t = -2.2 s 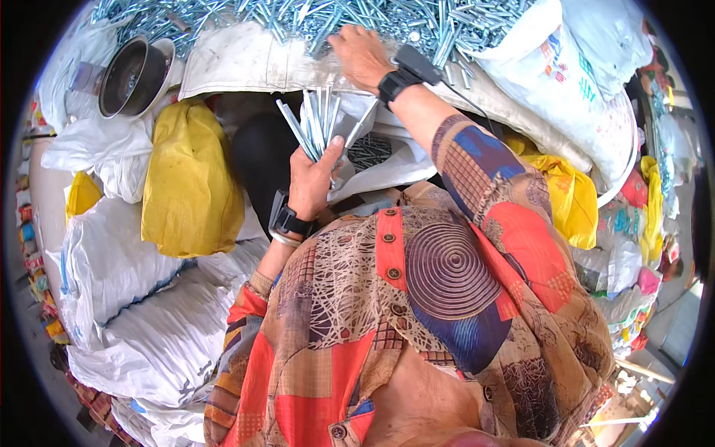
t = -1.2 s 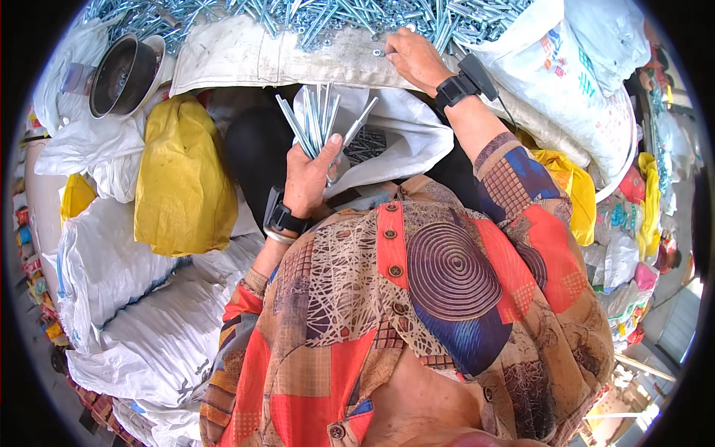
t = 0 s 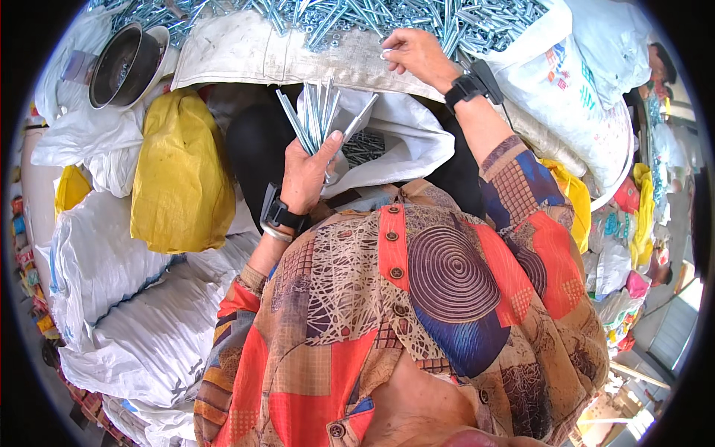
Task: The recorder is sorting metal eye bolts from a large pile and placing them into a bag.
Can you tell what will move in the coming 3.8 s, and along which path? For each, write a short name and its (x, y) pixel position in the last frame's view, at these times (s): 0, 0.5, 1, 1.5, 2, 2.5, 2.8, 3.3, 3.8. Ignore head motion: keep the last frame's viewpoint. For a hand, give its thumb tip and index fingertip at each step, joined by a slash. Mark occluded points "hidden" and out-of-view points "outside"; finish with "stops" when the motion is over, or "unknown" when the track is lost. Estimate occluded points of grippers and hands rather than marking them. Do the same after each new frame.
bunch of long silver bolts: (315, 120) (319, 114) (322, 103) (319, 102) (323, 101) (323, 102) (327, 101) (322, 100) (322, 98)
silver expansion bolt: (359, 117) (365, 113) (367, 98) (368, 94) (369, 93) (369, 94) (374, 93) (369, 97) (366, 103)
left hand: (339, 134)/(338, 145) (345, 131)/(339, 142) (348, 117)/(344, 128) (348, 116)/(344, 124) (348, 114)/(345, 125) (352, 115)/(348, 125) (357, 115)/(348, 122) (351, 115)/(345, 125) (346, 111)/(343, 121)
right hand: (387, 55)/(386, 52) (386, 57)/(390, 53) (390, 63)/(384, 55) (386, 80)/(377, 68) (411, 38)/(405, 29) (398, 53)/(395, 47) (394, 75)/(387, 67) (391, 77)/(388, 72) (392, 76)/(392, 56)

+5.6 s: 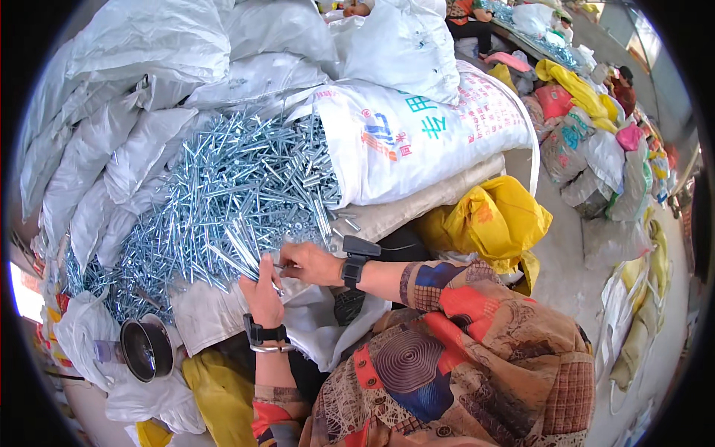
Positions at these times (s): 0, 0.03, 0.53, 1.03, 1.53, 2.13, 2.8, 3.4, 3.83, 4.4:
bunch of long silver bolts: (242, 253) (243, 252) (248, 247) (250, 248) (251, 249) (240, 266) (245, 291) (252, 276) (254, 278) (265, 286)
silver expansion bolt: hidden hidden hidden hidden hidden (295, 302) (300, 305) (283, 281) (285, 283) (302, 301)
left hand: (265, 257)/(269, 266) (266, 255)/(268, 265) (273, 251)/(275, 259) (276, 251)/(277, 264) (276, 254)/(276, 264) (270, 273)/(267, 275) (282, 292)/(281, 289) (272, 262)/(266, 261) (268, 262)/(254, 259) (291, 285)/(289, 290)
right hand: (285, 273)/(285, 261) (285, 273)/(286, 259) (290, 256)/(283, 240) (292, 252)/(283, 231) (290, 263)/(282, 241) (293, 304)/(299, 309) (302, 293)/(301, 302) (288, 256)/(276, 260) (287, 256)/(279, 245) (308, 308)/(310, 300)

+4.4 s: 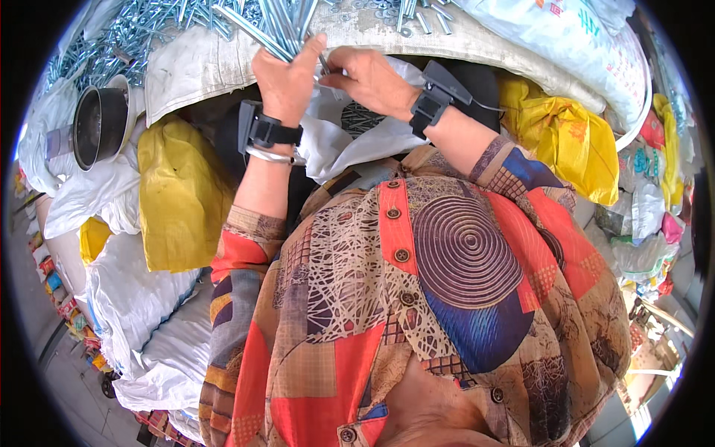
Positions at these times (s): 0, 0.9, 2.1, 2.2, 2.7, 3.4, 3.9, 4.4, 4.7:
bunch of long silver bolts: (281, 28) (301, 57) (278, 78) (277, 79) (281, 85) stops
silver expansion bolt: hidden (346, 58) (322, 75) (321, 75) (325, 80) (335, 82) (345, 78) (341, 88) (338, 77)
left hand: (322, 37)/(314, 44) (334, 70)/(333, 76) (308, 81)/(311, 92) (307, 82)/(311, 93) (308, 88)/(313, 98) (325, 94)/(325, 99) (334, 97)/(326, 105) (330, 96)/(326, 103) (322, 92)/(324, 101)
right hand: (326, 80)/(333, 72) (397, 27)/(386, 23) (393, 25)/(383, 20) (390, 27)/(379, 21) (364, 36)/(359, 27) (362, 23)/(362, 16) (355, 64)/(349, 52) (355, 79)/(343, 70) (388, 11)/(379, 4)

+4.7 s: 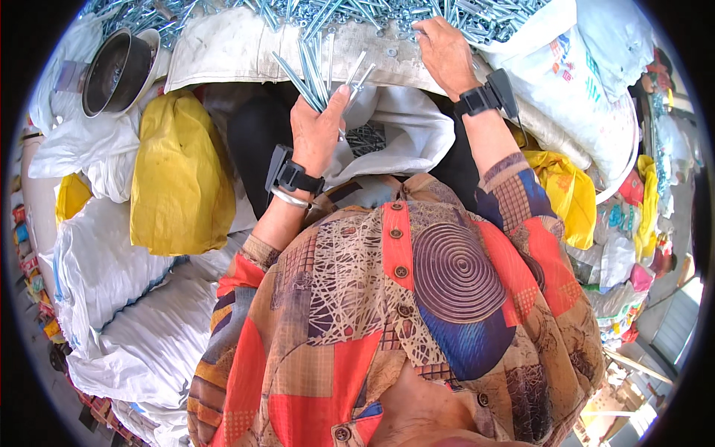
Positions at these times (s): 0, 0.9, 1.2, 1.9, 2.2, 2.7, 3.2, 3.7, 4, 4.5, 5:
bunch of long silver bolts: (314, 77) (316, 77) (321, 73) (304, 10) (344, 1) (354, 3) (344, 4) (349, 7) (344, 7) stops
silver expansion bolt: (362, 82) (368, 83) (371, 84) (381, 28) (377, 32) (369, 41) (363, 49) (366, 50) (363, 50) hidden hidden
left hand: (346, 90)/(343, 99) (350, 91)/(341, 93) (351, 88)/(335, 86) (344, 27)/(339, 27) (376, 22)/(373, 15) (378, 20)/(367, 18) (370, 19)/(362, 13) (380, 22)/(366, 14) (379, 24)/(363, 16) (374, 24)/(360, 26) (368, 24)/(355, 25)
right hand: (417, 38)/(412, 30) (387, 70)/(377, 60) (373, 85)/(366, 82) (373, 34)/(374, 27) (359, 43)/(357, 29) (342, 48)/(348, 30) (390, 25)/(372, 16) (393, 26)/(382, 13) (388, 28)/(383, 12) (349, 62)/(366, 45) (351, 60)/(363, 58)

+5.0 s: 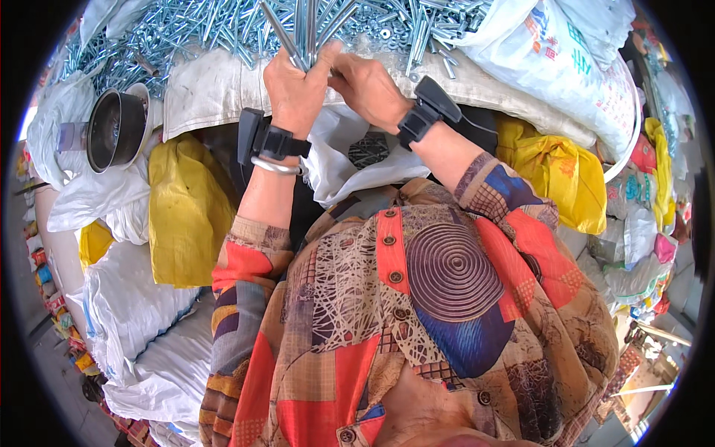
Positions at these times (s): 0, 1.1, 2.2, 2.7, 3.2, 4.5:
bunch of long silver bolts: (304, 34) (303, 92) (316, 103) (303, 105) (301, 107) (296, 105)
silver expansion bolt: hidden (363, 95) (367, 113) (352, 109) (350, 110) (346, 99)
short metal sleeve: hidden (406, 76) (384, 100) hidden hidden hidden
left hand: (333, 46)/(323, 49) (344, 110)/(336, 119) (348, 121)/(333, 129) (335, 116)/(331, 128) stops
right hand: (329, 82)/(341, 77) (418, 83)/(414, 76) (395, 94)/(393, 90) (373, 55)/(366, 50) (379, 66)/(377, 60) (357, 88)/(352, 77)

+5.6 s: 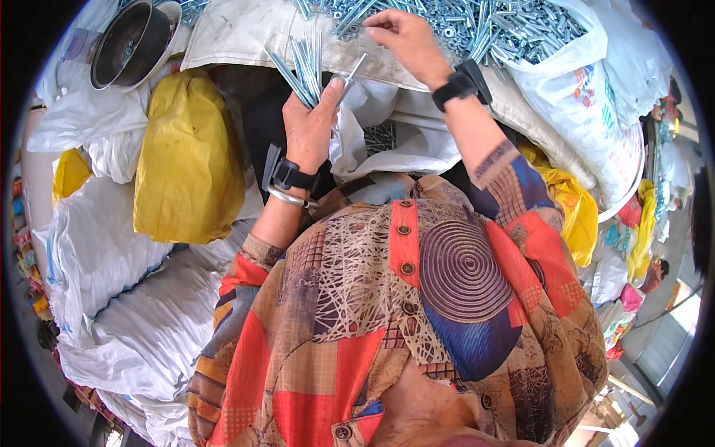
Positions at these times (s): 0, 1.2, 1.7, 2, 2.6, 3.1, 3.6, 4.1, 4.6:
bunch of long silver bolts: (305, 73) (288, 29) (362, 3) (356, 2) (370, 6) (370, 9) (369, 12) (337, 15) (371, 4)
silver expansion bolt: (352, 74) (387, 33) (381, 32) (378, 32) (387, 42) (386, 43) (386, 43) (388, 79) (391, 33)
left hand: (337, 83)/(336, 97) (327, 44)/(322, 58) (398, 12)/(385, 18) (380, 14)/(362, 12) (404, 13)/(389, 10) (396, 15)/(386, 7) (399, 19)/(384, 17) (370, 20)/(365, 30) (382, 17)/(368, 15)
right hand: (368, 33)/(369, 34) (391, 21)/(396, 19) (372, 41)/(380, 31) (367, 38)/(391, 33) (409, 22)/(392, 20) (425, 18)/(411, 6) (418, 22)/(406, 3) (394, 64)/(374, 83) (371, 42)/(390, 34)

